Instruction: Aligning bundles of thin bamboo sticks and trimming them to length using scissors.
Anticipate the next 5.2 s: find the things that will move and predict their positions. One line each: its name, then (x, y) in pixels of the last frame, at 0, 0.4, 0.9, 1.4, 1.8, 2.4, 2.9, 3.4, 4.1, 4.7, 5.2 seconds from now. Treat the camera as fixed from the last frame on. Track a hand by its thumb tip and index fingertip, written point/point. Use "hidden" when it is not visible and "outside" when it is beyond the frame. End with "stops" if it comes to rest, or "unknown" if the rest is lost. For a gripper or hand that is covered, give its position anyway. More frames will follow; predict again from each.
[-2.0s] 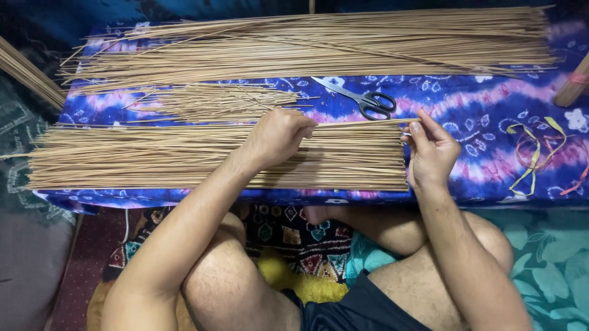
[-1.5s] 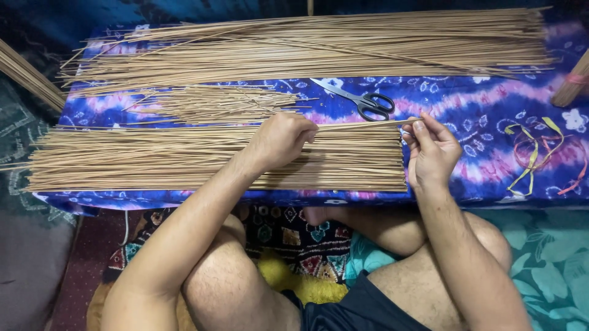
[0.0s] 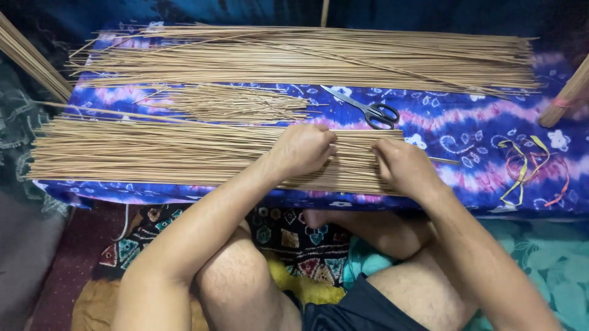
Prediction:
thin bamboo stick: (248, 130) (268, 136) (322, 137) (368, 154) (394, 171) (420, 174) (431, 185) (414, 185) (374, 199) (358, 183) (352, 193)
left hand: (330, 149)/(327, 144) (327, 148)/(326, 152) (317, 136)/(319, 138) (319, 142)/(324, 143) (318, 142)/(324, 147) (317, 134)/(320, 137) (327, 145)/(329, 148) (323, 119)/(310, 122) (308, 104)/(319, 98) (309, 107)/(320, 101) (308, 119)/(318, 117)
right hand: (382, 154)/(377, 152) (355, 159)/(350, 153) (391, 156)/(387, 154) (382, 159)/(376, 156) (362, 165)/(359, 159) (395, 165)/(390, 164) (374, 164)/(370, 164) (402, 172)/(392, 178) (367, 187)/(359, 188) (341, 158)/(334, 160) (337, 170)/(329, 173)

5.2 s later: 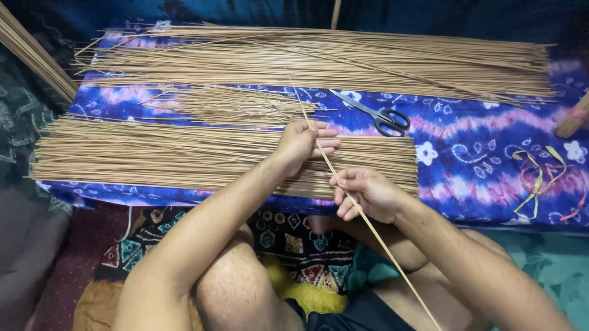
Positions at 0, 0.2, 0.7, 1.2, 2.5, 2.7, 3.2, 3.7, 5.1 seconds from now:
black-handled scissors: (377, 116) (377, 116) (376, 116) (370, 112) (339, 114) (339, 114) (341, 113) (357, 99) (364, 117)
thin bamboo stick: (356, 205) (348, 201) (335, 195) (334, 193) (331, 189) (330, 189) (330, 190) (340, 208) (447, 183)
left hand: (312, 128)/(323, 126) (312, 131)/(323, 130) (311, 131)/(321, 129) (310, 130)/(316, 115) (312, 135)/(321, 121) (312, 135)/(321, 122) (312, 136)/(321, 125) (308, 130)/(316, 116) (315, 116)/(318, 90)
right hand: (342, 180)/(333, 183) (341, 184)/(333, 188) (392, 133)/(394, 120) (384, 125)/(391, 115) (340, 132)/(374, 123) (344, 134)/(375, 123) (347, 135)/(375, 122) (364, 115)/(379, 112) (359, 156)/(358, 158)

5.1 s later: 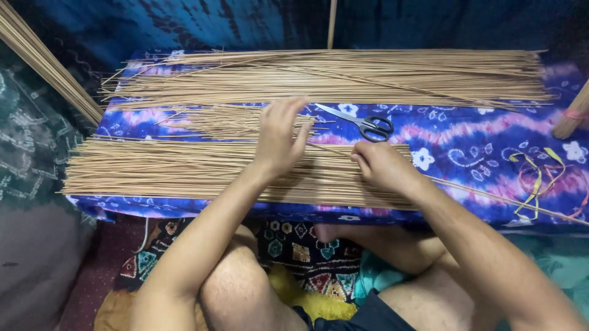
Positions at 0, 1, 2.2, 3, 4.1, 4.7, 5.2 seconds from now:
thin bamboo stick: (442, 181) (338, 161) (231, 139) (241, 142) (239, 144) hidden hidden
left hand: (311, 123)/(311, 98) (330, 163)/(329, 161) (307, 149)/(306, 149) (304, 152)/(303, 150) (321, 167)/(319, 142) (321, 165)/(318, 143) (313, 154)/(312, 136)
right hand: (355, 158)/(355, 161) (349, 166)/(349, 167) (410, 157)/(403, 151) (408, 162)/(410, 153) (391, 177)/(413, 153) (399, 165)/(414, 147) (366, 141)/(371, 129)

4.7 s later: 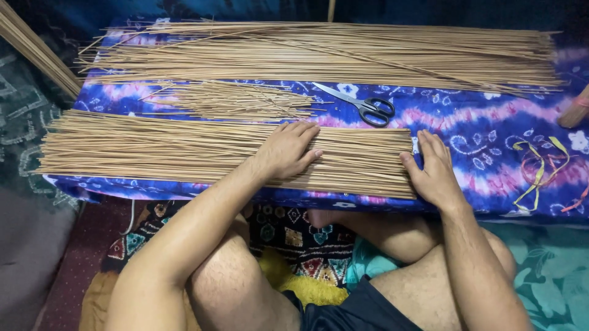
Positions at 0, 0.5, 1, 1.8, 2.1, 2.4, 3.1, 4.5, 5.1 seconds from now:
thin bamboo stick: hidden hidden hidden (299, 80) (282, 90) (270, 121) (238, 131) (223, 128) (222, 122)
left hand: (320, 153)/(318, 130) (312, 141)/(312, 122) (305, 123)/(302, 112) (309, 120)/(310, 111) (310, 117)/(314, 97) (302, 120)/(304, 122) (332, 136)/(332, 137) (296, 142)/(298, 134) (298, 138)/(299, 132)
right hand: (402, 155)/(419, 136) (369, 129)/(375, 116) (361, 71)/(365, 69) (369, 66)/(370, 60) (341, 101)/(342, 95) (350, 126)/(348, 123) (380, 146)/(378, 143) (413, 151)/(410, 145) (411, 151)/(408, 145)

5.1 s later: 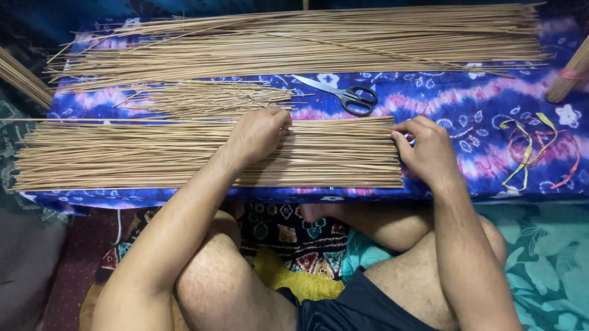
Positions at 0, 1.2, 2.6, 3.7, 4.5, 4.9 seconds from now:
thin bamboo stick: (202, 122) (207, 130) (210, 135) (207, 127) (242, 123) (298, 137)
left hand: (282, 132)/(284, 126) (295, 125)/(296, 124) (294, 127)/(295, 127) (307, 135)/(307, 134) (298, 129)/(300, 129) (312, 139)/(310, 137)
right hand: (398, 137)/(394, 131) (414, 116)/(425, 102) (402, 121)/(425, 96) (371, 143)/(366, 139) (361, 145)/(360, 145) (357, 155)/(352, 151)

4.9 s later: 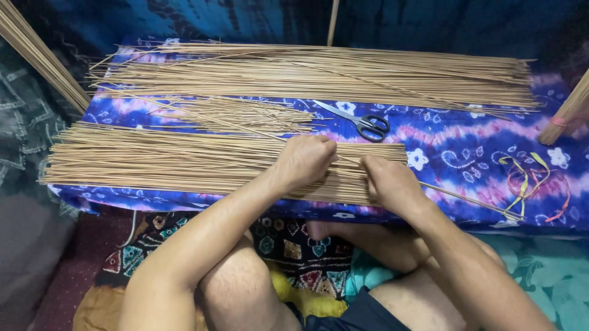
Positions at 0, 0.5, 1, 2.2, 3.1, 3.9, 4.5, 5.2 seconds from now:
thin bamboo stick: (318, 153) (364, 174) (396, 173) (419, 197) (435, 207) (417, 195) (380, 190) (345, 174)
left hand: (331, 155)/(328, 153) (332, 160)/(331, 156) (319, 144)/(316, 141) (329, 156)/(327, 154) (335, 160)/(333, 161) (313, 138)/(306, 132) (325, 126)/(339, 122) (315, 122)/(323, 112)
right hand: (372, 173)/(367, 169) (359, 179)/(358, 174) (382, 173)/(380, 172) (364, 180)/(359, 175) (368, 178)/(363, 178) (376, 179)/(379, 188) (362, 168)/(356, 168) (344, 165)/(335, 168)

